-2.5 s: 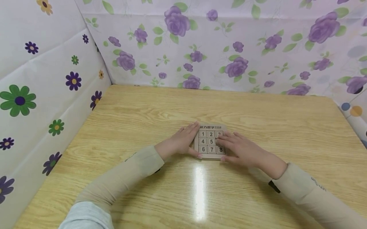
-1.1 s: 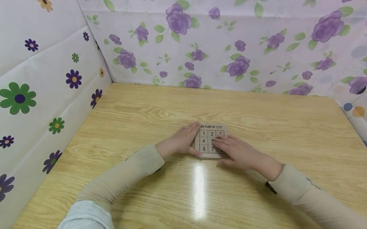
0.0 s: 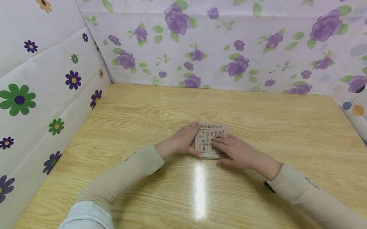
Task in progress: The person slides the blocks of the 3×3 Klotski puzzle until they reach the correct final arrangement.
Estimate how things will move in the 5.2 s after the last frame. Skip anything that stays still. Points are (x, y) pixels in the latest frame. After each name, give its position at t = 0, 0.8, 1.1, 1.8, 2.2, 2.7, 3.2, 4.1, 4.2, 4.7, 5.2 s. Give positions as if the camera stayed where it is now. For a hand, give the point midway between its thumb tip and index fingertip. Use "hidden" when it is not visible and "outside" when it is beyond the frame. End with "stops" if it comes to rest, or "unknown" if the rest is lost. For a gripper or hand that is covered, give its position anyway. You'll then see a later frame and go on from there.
wooden number 5 tile: (212, 141) (212, 141) (214, 141) (220, 141) (220, 141) (220, 141) (212, 141) stops
wooden number 7 tile: (212, 149) (212, 149) (212, 149) (212, 149) (212, 149) (212, 149) (212, 149) (212, 149) (212, 149) (215, 149) (220, 149)
wooden number 8 tile: (221, 149) (221, 149) (221, 149) (221, 149) (221, 149) (221, 149) (221, 146) (220, 141) stops
right hand: (211, 151) (211, 151) (213, 151) (216, 154) (211, 161) (218, 155) (210, 153) (217, 154) (215, 155) (215, 158) (217, 157)

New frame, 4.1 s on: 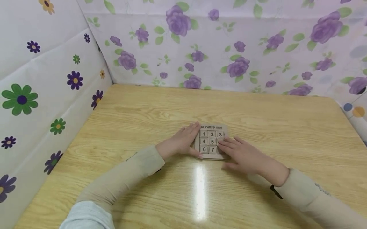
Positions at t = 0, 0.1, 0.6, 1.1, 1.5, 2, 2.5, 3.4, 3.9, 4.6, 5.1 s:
wooden number 5 tile: (212, 142) (212, 142) (212, 142) (212, 142) (212, 142) (212, 142) (212, 142) (212, 142) (212, 142) (204, 141) (204, 142)
wooden number 4 tile: (204, 141) (204, 141) (204, 141) (204, 141) (204, 141) (204, 141) (204, 141) (204, 150) stops
wooden number 6 tile: (204, 149) (204, 149) (204, 149) (204, 149) (205, 150) (213, 150) hidden hidden (213, 150) stops
wooden number 7 tile: (213, 149) (213, 149) (215, 149) (221, 150) hidden hidden hidden hidden (222, 151) hidden hidden
right hand: (217, 154) (215, 156) (215, 159) (217, 158) (205, 159) (214, 158) (206, 152) (209, 158) (213, 152) (204, 153) (211, 157)

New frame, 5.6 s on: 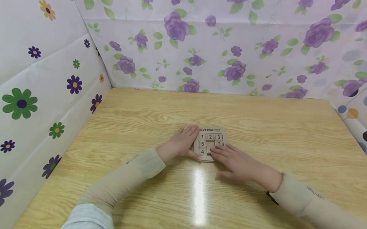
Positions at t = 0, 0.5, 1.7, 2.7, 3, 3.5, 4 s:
right hand: (211, 162) (210, 156) (219, 161) (206, 159) (205, 159) (209, 158) (210, 162)

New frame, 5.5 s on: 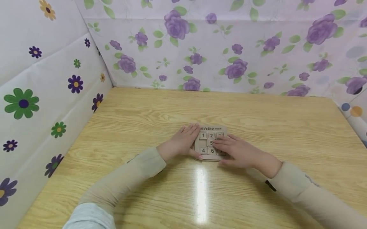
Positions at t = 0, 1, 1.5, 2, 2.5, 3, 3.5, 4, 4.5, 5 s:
wooden number 5 tile: (211, 143) (203, 143) stops
wooden number 6 tile: (212, 151) (212, 148) (212, 143) (212, 143) (212, 143) (212, 143) (212, 143) (212, 143) (220, 143) hidden
wooden number 7 tile: (221, 151) hidden hidden (218, 151) (212, 151) stops
wooden number 8 tile: (220, 143) (220, 143) (220, 143) (220, 143) (220, 143) (220, 145) (221, 152) (221, 151) (221, 151) hidden
right hand: (213, 152) (213, 159) (215, 155) (218, 159) (214, 157) (219, 154) (219, 162) (209, 154) (217, 153) (207, 153)

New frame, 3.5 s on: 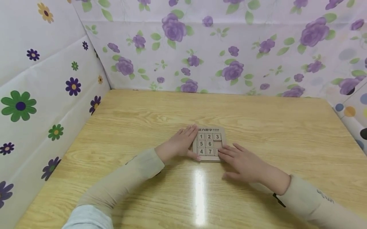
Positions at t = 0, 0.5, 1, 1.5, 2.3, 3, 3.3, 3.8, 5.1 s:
wooden number 5 tile: (201, 144) (201, 144) (201, 144) (201, 144) (209, 144) stops
wooden number 4 tile: (201, 151) (201, 151) (201, 151) (201, 151) (201, 151) (202, 152) (202, 149) (201, 144) (203, 142)
wooden number 6 tile: (210, 144) (210, 144) (218, 143) hidden hidden (219, 143) stops
right hand: (217, 162) (207, 155) (215, 153) (206, 153) (209, 153) (202, 164) (201, 160) stops

